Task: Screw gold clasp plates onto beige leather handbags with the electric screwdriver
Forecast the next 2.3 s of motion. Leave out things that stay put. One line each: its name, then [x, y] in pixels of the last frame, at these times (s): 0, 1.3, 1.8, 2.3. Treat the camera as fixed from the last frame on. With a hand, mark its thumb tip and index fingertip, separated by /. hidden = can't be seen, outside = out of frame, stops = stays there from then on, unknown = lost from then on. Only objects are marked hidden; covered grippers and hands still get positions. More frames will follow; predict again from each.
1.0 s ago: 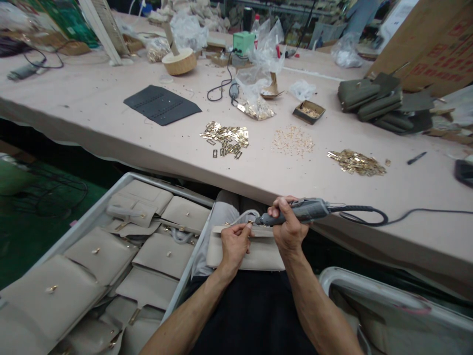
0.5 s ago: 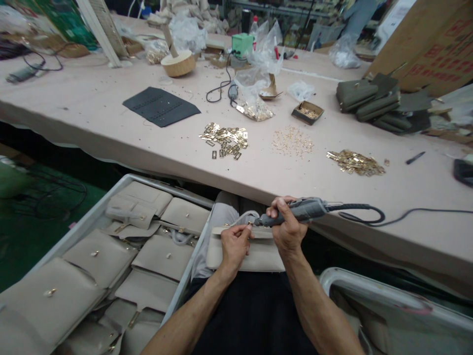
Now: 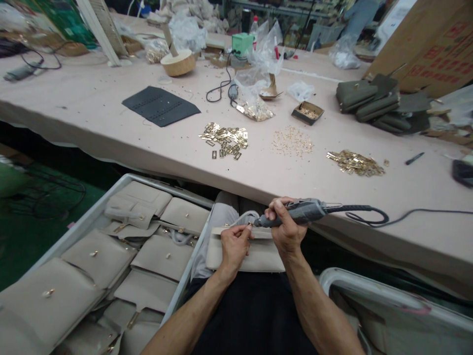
grey electric screwdriver: [293, 214] hidden [291, 228] [300, 221]

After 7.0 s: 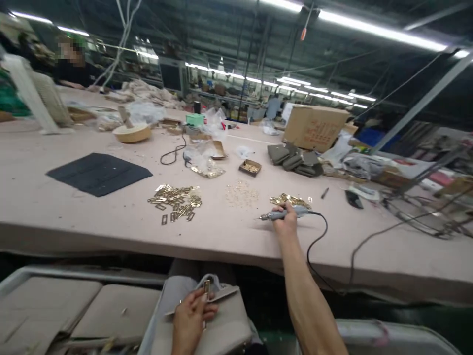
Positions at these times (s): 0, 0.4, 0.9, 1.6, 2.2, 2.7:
grey electric screwdriver: [285, 213] [275, 231] [244, 268] [238, 269] [239, 269] [235, 272]
beige leather handbag: [216, 321] [209, 332] [211, 332] [208, 335] [207, 338] [206, 339]
left hand: [216, 291]/[211, 289] [211, 291]/[208, 289] [208, 296]/[209, 290] stops
right hand: [288, 197]/[285, 200] [276, 216]/[279, 220] [233, 256]/[239, 257] [227, 257]/[233, 259] [227, 257]/[233, 260] [223, 260]/[228, 261]

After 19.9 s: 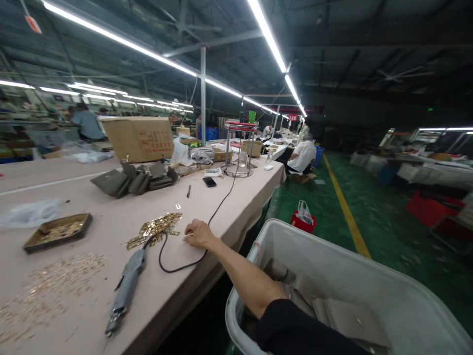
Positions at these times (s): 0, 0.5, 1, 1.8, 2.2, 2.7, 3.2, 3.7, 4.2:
gold clasp plate: hidden [186, 245] [152, 310] outside outside outside outside outside outside
right hand: [185, 241]/[186, 235] [184, 250]/[188, 241] [154, 302]/[157, 296] outside outside outside outside outside outside

